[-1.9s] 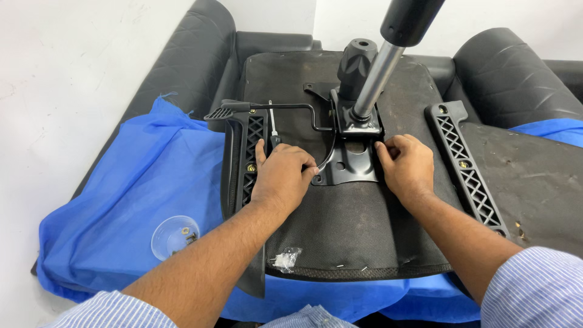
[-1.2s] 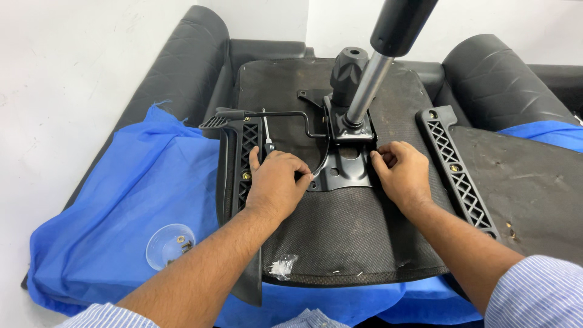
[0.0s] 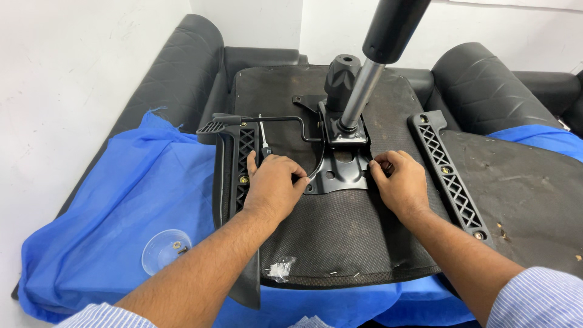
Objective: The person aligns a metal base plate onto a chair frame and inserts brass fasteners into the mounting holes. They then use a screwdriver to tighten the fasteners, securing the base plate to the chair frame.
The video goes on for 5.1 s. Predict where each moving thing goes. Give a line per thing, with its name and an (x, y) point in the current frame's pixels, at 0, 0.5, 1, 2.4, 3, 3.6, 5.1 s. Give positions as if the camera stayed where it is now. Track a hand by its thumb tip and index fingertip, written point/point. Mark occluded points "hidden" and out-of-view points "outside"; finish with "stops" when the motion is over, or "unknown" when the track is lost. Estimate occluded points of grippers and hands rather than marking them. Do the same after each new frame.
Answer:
left hand: (306, 182)/(303, 184) (307, 182)/(304, 184) (307, 181)/(304, 184) (308, 182)/(304, 183) (305, 180)/(304, 182) (306, 181)/(303, 183) (304, 200)/(302, 184)
right hand: (373, 165)/(378, 164) (372, 164)/(378, 165) (373, 164)/(378, 166) (373, 163)/(378, 165) (374, 162)/(378, 162) (373, 163)/(378, 163) (393, 195)/(397, 179)

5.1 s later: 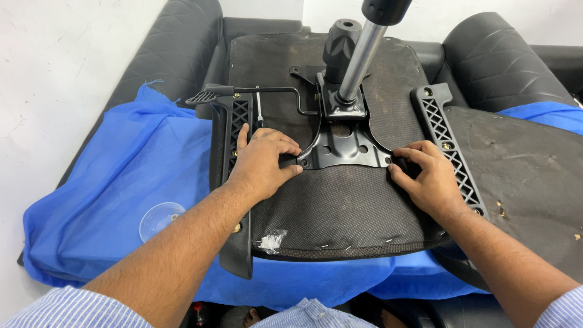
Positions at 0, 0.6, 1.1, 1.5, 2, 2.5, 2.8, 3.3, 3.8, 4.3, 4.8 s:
clear plastic cup: (162, 223) (162, 223) (162, 223) (162, 223) (162, 223) (162, 223) (162, 223) (162, 223) (162, 223) (159, 219) (132, 163)
left hand: (300, 173)/(298, 157) (300, 172)/(298, 158) (301, 168)/(298, 156) (302, 168)/(300, 155) (303, 170)/(300, 157) (302, 171)/(297, 156) (293, 162)/(286, 149) (161, 202)/(150, 195) (153, 224)/(124, 214) (151, 221)/(154, 227) (117, 164)/(127, 174)
right hand: (390, 169)/(395, 154) (390, 169)/(395, 153) (391, 167)/(394, 152) (390, 168)/(393, 152) (392, 167)/(394, 151) (388, 167)/(401, 136) (349, 170)/(358, 143) (246, 190)/(241, 170) (179, 208)/(170, 187) (181, 207)/(177, 192) (192, 187)/(201, 137)

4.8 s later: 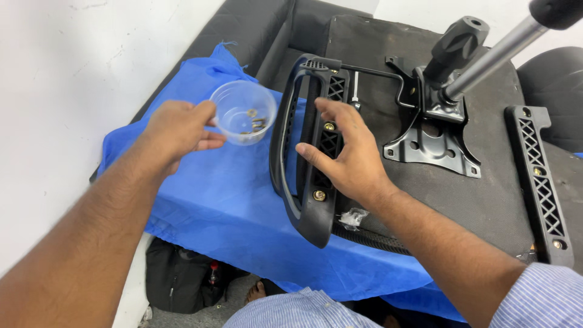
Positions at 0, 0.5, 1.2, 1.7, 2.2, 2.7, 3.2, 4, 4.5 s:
clear plastic cup: (243, 112) (413, 130) (495, 135) (496, 136) (495, 134) (515, 145) (496, 119) (502, 123) (502, 123)
handful of brass bolts and washers: (256, 123) (256, 123) (256, 123) (256, 123) (256, 123) (256, 123) (491, 163) (513, 170) (435, 160)
left hand: (213, 111)/(215, 123) (382, 113)/(371, 133) (425, 154)/(408, 153) (434, 161)/(420, 157) (484, 141)/(444, 119) (504, 174)/(503, 132) (509, 137)/(473, 118) (444, 130)/(432, 143) (437, 165)/(437, 155)
right hand: (299, 150)/(318, 102) (394, 166)/(452, 107) (475, 150)/(550, 138) (505, 142)/(530, 137) (512, 156)/(530, 134) (515, 141)/(482, 132) (529, 143)/(491, 140) (553, 164)/(502, 148) (504, 145)/(439, 136)

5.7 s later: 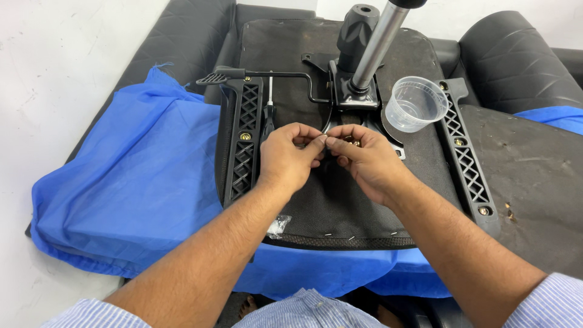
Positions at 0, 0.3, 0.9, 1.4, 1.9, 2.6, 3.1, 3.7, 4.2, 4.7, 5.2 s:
handful of brass bolts and washers: (353, 142) (355, 135) hidden hidden hidden hidden hidden (350, 136) (359, 142) (394, 148) (432, 146)
brass bolt with washer: (325, 137) (327, 129) (314, 144) (316, 148) (314, 149) stops
brass bolt with washer: hidden hidden hidden hidden hidden hidden hidden hidden hidden (369, 146) (375, 136)
left hand: (322, 138)/(321, 139) (322, 128)/(321, 129) (305, 161)/(307, 148) (307, 164)/(306, 150) (307, 151)/(303, 147) (307, 146)/(306, 146) (311, 159)/(309, 151) (314, 162)/(314, 144) (339, 150)/(338, 130) (364, 155)/(362, 152) (375, 133)/(367, 138)
right hand: (331, 139)/(328, 135) (332, 130)/(329, 131) (322, 143)/(321, 146) (321, 148)/(321, 148) (319, 149)/(321, 152) (319, 150)/(323, 151) (318, 153)/(325, 157) (352, 109)/(331, 132) (385, 114)/(341, 132) (400, 118)/(357, 137) (379, 139)/(375, 141)

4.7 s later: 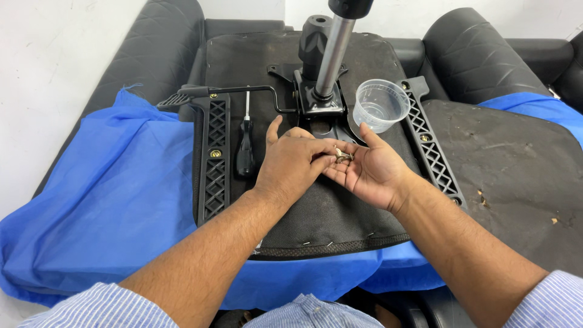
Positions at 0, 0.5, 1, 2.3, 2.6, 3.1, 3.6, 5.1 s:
handful of brass bolts and washers: (343, 156) (369, 152) (395, 159) hidden hidden (387, 139) (367, 132) (343, 136)
brass bolt with washer: (335, 151) (340, 141) (374, 146) (372, 152) (369, 155) stops
left hand: (333, 160)/(331, 157) (340, 138)/(335, 143) (348, 159)/(346, 149) (371, 161)/(368, 151) (370, 158)/(370, 150) (374, 143)/(370, 129) (362, 131)/(364, 120) (330, 114)/(328, 109)
right hand: (364, 121)/(326, 143) (346, 143)/(343, 145) (381, 144)/(380, 149) (374, 152)/(374, 160) (379, 146)/(373, 153) (383, 122)/(374, 128) (370, 115)/(356, 122) (345, 123)/(339, 126)

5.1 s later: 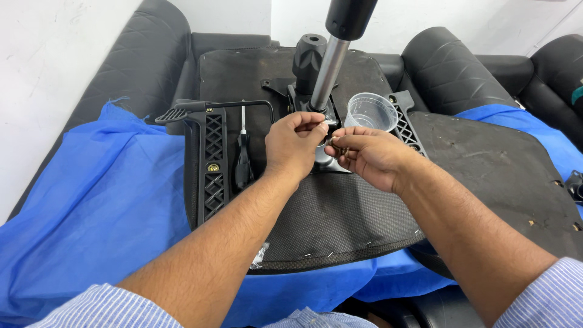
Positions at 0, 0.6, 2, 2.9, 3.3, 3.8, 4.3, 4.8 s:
brass bolt with washer: (328, 123) (322, 132) (306, 133) (281, 84) (275, 84) (269, 85) (264, 85) (265, 79)
left hand: (324, 126)/(322, 121) (314, 120)/(310, 117) (305, 132)/(292, 119) (280, 83)/(281, 81) (271, 89)/(273, 78) (265, 97)/(264, 86) (260, 88)/(258, 77) (261, 77)/(259, 71)
right hand: (339, 135)/(334, 138) (332, 129)/(325, 128) (309, 139)/(306, 129) (316, 99)/(330, 98) (312, 124)/(317, 116) (301, 154)/(294, 153) (301, 208)/(283, 186) (300, 206)/(285, 188)

